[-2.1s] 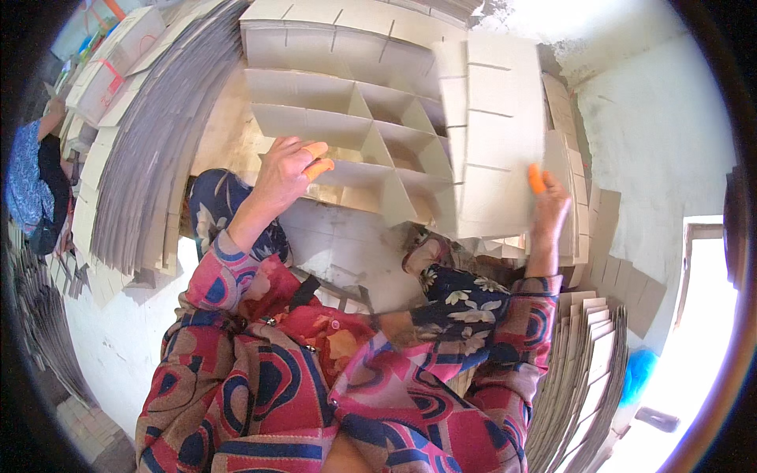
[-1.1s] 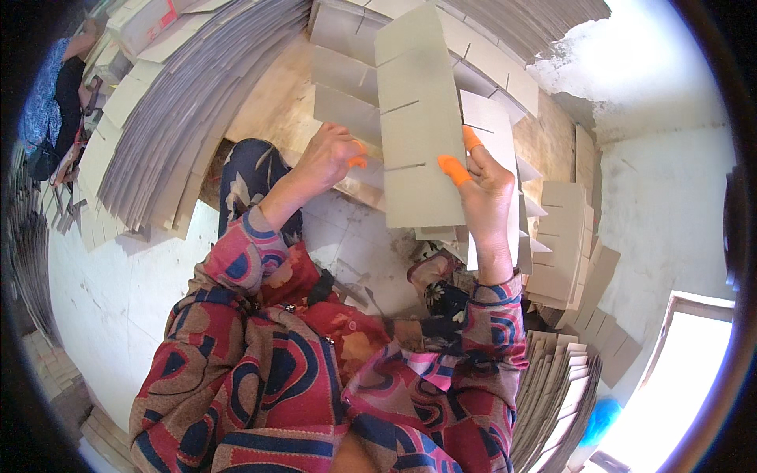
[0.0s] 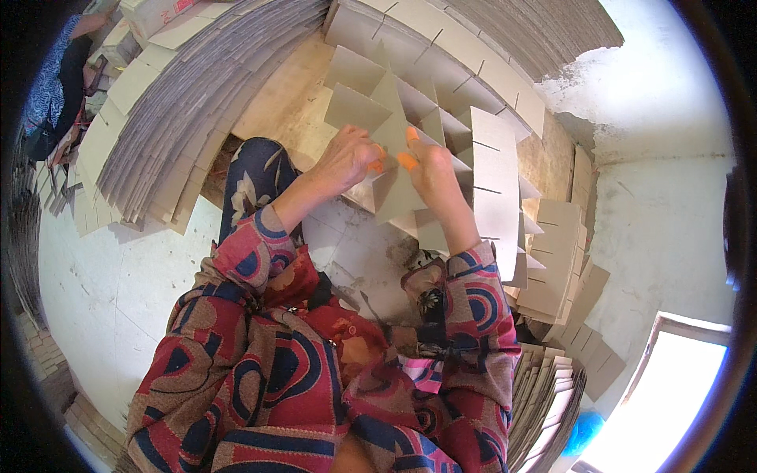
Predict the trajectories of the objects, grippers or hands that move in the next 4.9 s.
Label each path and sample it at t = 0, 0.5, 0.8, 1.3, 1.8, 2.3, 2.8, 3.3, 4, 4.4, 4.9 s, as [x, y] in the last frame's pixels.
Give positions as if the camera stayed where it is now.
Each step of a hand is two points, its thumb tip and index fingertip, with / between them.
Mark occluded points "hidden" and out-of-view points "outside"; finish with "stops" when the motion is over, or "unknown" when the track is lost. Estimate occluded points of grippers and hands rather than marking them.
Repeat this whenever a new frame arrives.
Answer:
cardboard divider grid: [426, 148] [426, 161] [436, 158] [453, 160] [437, 90] outside [190, 19] hidden hidden hidden hidden
short slotted cardboard strip: [393, 136] [385, 125] [398, 121] hidden hidden hidden hidden hidden hidden hidden hidden
short slotted cardboard strip: [496, 189] [496, 189] [494, 199] [554, 219] [585, 261] [588, 248] [565, 197] [567, 180] [574, 174] [581, 172] [573, 168]
long slotted cardboard strip: hidden hidden hidden [453, 41] [453, 41] [453, 41] [453, 41] [446, 45] [430, 64] [424, 93] [411, 150]
left hand: [373, 163]/[380, 161] [380, 163]/[405, 133] [404, 149]/[448, 103] [428, 142]/[458, 115] [340, 76]/[362, 44] [177, 5]/outside [395, 60]/[395, 37] [494, 99]/[501, 78] [485, 104]/[502, 101] [477, 132]/[483, 126] [475, 193]/[478, 185]
right hand: [407, 158]/[410, 152] [451, 156]/[467, 141] [499, 208]/[522, 199] [567, 233]/[563, 231] [596, 269]/[586, 288] [590, 260]/[591, 261] [571, 215]/[569, 206] [551, 205]/[547, 202] [545, 207]/[542, 199] [545, 201]/[545, 195] [534, 205]/[540, 189]

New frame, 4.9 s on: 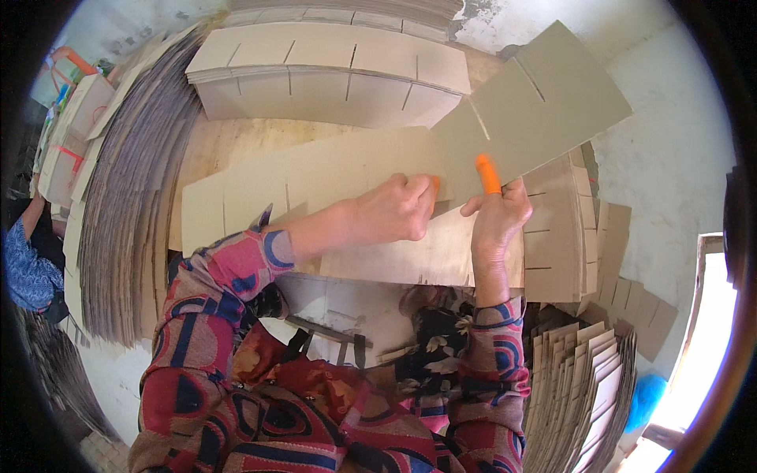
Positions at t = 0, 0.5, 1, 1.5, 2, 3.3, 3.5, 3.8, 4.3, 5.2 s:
short slotted cardboard strip: [509, 124] [493, 116] [488, 118] [491, 117] [485, 132] [487, 124] [482, 121] [476, 119] [479, 138] [444, 187]
long slotted cardboard strip: [325, 189] [331, 182] [336, 184] [341, 202] [343, 213] hidden hidden hidden [359, 234] [352, 225]
long slotted cardboard strip: [325, 47] [322, 46] [326, 51] [327, 111] [333, 137] [351, 179] [351, 183] [348, 189] [359, 206] [360, 204]
long slotted cardboard strip: hidden hidden hidden [324, 47] [324, 47] [320, 49] [320, 55] [324, 62] [339, 112] [345, 150]
left hand: [408, 208]/[407, 198] [372, 77]/[367, 62] [376, 85]/[393, 67] [395, 135]/[407, 116] [399, 164]/[401, 152] [386, 63]/[396, 54] [398, 70]/[403, 66] [396, 76]/[407, 60] [415, 117]/[423, 105] [404, 202]/[405, 161]
right hand: [488, 190]/[487, 166] [462, 177]/[463, 162] [457, 173]/[460, 167] [462, 181]/[464, 177] [478, 172]/[485, 185] [472, 170]/[480, 178] [470, 172]/[481, 178] [469, 172]/[481, 175] [482, 171]/[489, 173] [466, 190]/[460, 180]

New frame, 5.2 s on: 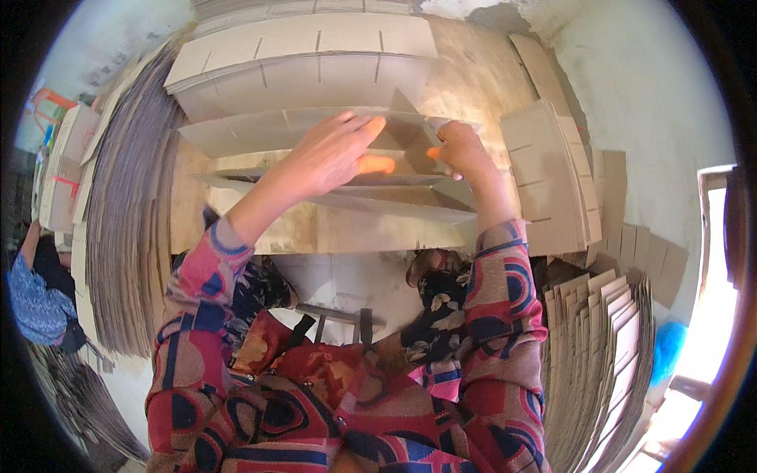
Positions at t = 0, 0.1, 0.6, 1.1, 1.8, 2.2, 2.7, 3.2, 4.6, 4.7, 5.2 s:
short slotted cardboard strip: [423, 148] [432, 154] [438, 176] [443, 170] hidden hidden hidden hidden [444, 174] stops
long slotted cardboard strip: [343, 203] [354, 221] [359, 228] [361, 213] [343, 208] [348, 213] [345, 209] [340, 207] [351, 207] stops
long slotted cardboard strip: [343, 177] [350, 175] [361, 178] [360, 173] [325, 177] [325, 177] [325, 177] [332, 172] [333, 159] stops
long slotted cardboard strip: [319, 128] [328, 128] [334, 134] [328, 134] [307, 141] [307, 141] [307, 141] [302, 128] [315, 124] stops
short slotted cardboard strip: [542, 177] [542, 177] [536, 169] [582, 166] [431, 186] [423, 180] [416, 170] [408, 172] [383, 176] stops
short slotted cardboard strip: hidden hidden hidden [541, 185] [541, 185] [541, 185] [541, 185] [541, 185] [541, 185] [541, 185] [536, 167]
left hand: [383, 166]/[378, 127] [373, 193]/[369, 151] [345, 220]/[345, 209] [393, 161]/[373, 108] [360, 220]/[362, 211] [358, 220]/[358, 214] [362, 217]/[363, 210] [330, 164]/[332, 156] [318, 119]/[327, 93] [327, 128]/[334, 92] [292, 192]/[288, 154]
right hand: [448, 149]/[441, 141] [462, 141]/[459, 129] [557, 211]/[575, 192] [587, 192]/[597, 193] [477, 210]/[486, 154] [474, 198]/[476, 144] [456, 185]/[456, 135] [449, 192]/[448, 143] [433, 174]/[430, 165] [511, 161]/[508, 144] [559, 202]/[577, 193]

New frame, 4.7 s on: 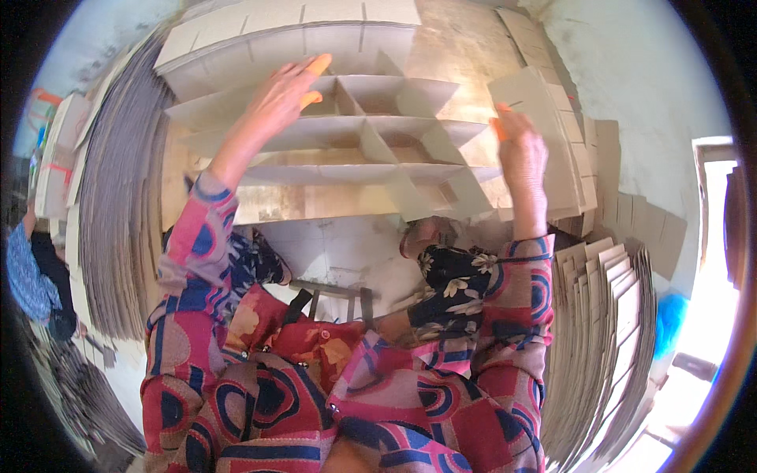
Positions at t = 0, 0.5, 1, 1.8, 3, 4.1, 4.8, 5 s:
long slotted cardboard strip: [343, 175] [343, 175] [348, 172] [329, 166] [330, 169] [357, 168] stops
short slotted cardboard strip: [538, 136] [531, 138] [539, 139] [423, 81] [309, 113] [307, 139] stops
short slotted cardboard strip: hidden hidden hidden hidden [507, 148] [534, 138] [538, 139] [554, 132]
left hand: [319, 94]/[327, 59] [284, 153]/[281, 114] [280, 159]/[273, 142] [291, 183]/[283, 158] [290, 171]/[295, 161] [283, 181]/[276, 147] [276, 176]/[266, 153] [276, 175]/[265, 153]
right hand: [503, 125]/[500, 109] [555, 175]/[573, 166] [573, 164]/[576, 165] [468, 123]/[500, 73] [374, 142]/[358, 84] [549, 151]/[570, 137] [560, 168]/[570, 173] [579, 158]/[580, 168]

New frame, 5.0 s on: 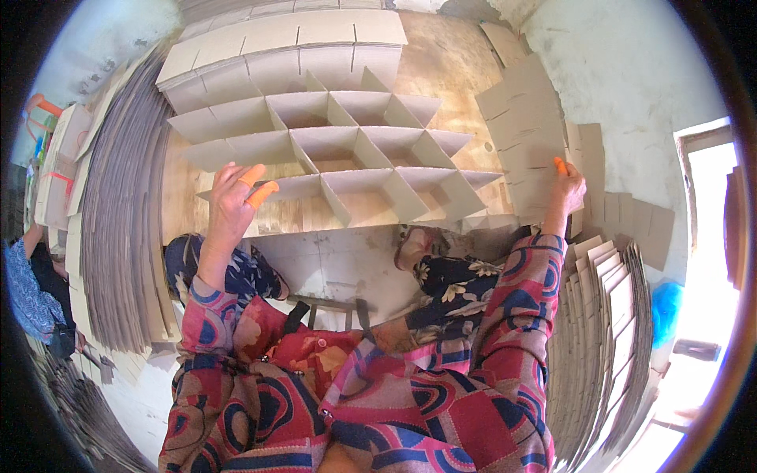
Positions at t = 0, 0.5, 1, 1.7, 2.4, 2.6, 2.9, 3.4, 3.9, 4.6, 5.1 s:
long slotted cardboard strip: [345, 182] [299, 184] [264, 193] [262, 189] [286, 188] [276, 195] [297, 185] hidden hidden hidden hidden
short slotted cardboard strip: [535, 136] [465, 57] [234, 130] [225, 148] [225, 149] [229, 157] [236, 158] hidden hidden hidden hidden
cardboard divider grid: hidden hidden hidden hidden hidden hidden hidden [277, 153] [277, 163] [85, 224] hidden
left hand: [272, 191]/[261, 170] [253, 191]/[241, 170] [244, 191]/[237, 178] [252, 187]/[247, 174] [250, 178]/[248, 171] [245, 184]/[241, 176] [251, 180]/[245, 149] [260, 156]/[260, 110] [246, 166]/[252, 155] [90, 214]/[86, 198] [199, 219]/[195, 207]
right hand: [560, 159]/[562, 168] [510, 109]/[522, 78] [278, 148]/[276, 100] [266, 160]/[252, 130] [265, 164]/[252, 136] [265, 171]/[255, 146] [262, 168]/[268, 159] [330, 157]/[339, 126] [340, 162]/[340, 156] [469, 145]/[474, 137] [540, 175]/[552, 169]

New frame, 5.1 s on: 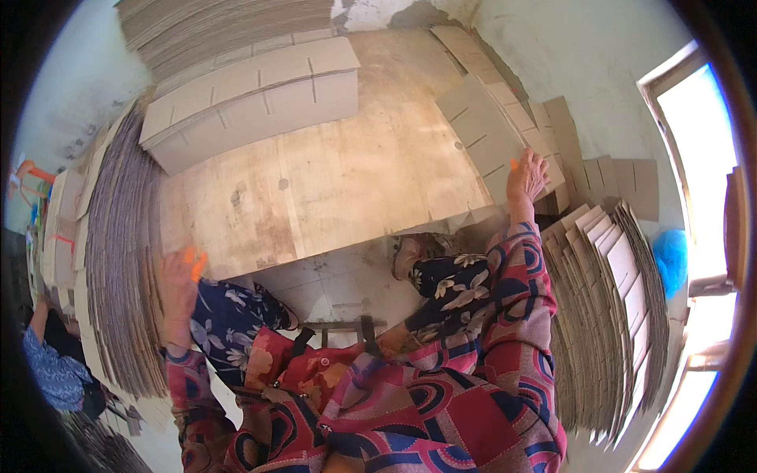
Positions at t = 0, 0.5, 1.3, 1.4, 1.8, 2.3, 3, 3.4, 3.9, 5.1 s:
short slotted cardboard strip: [487, 136] [487, 140] [501, 124] [499, 119] [499, 131] [553, 95] [428, 64] [411, 67] [416, 57] [404, 64]
long slotted cardboard strip: [242, 80] [242, 80] [242, 80] [242, 80] [242, 80] [242, 80] [241, 82] [236, 89] [257, 114] [291, 170]
left hand: [198, 262]/[193, 252] [194, 267]/[194, 256] [196, 264]/[195, 255] [198, 262]/[196, 254] [198, 262]/[197, 254] [214, 254]/[210, 245] [276, 91]/[273, 74] [275, 89]/[275, 84] [297, 111]/[309, 85] [315, 103]/[294, 77]
right hand: [516, 162]/[526, 154] [519, 167]/[531, 159] [529, 153]/[534, 151] [528, 159]/[529, 152] [524, 164]/[524, 164] [551, 129]/[558, 126] [415, 116]/[416, 110] [407, 121]/[399, 120] [401, 129]/[392, 121] [391, 130]/[383, 126]

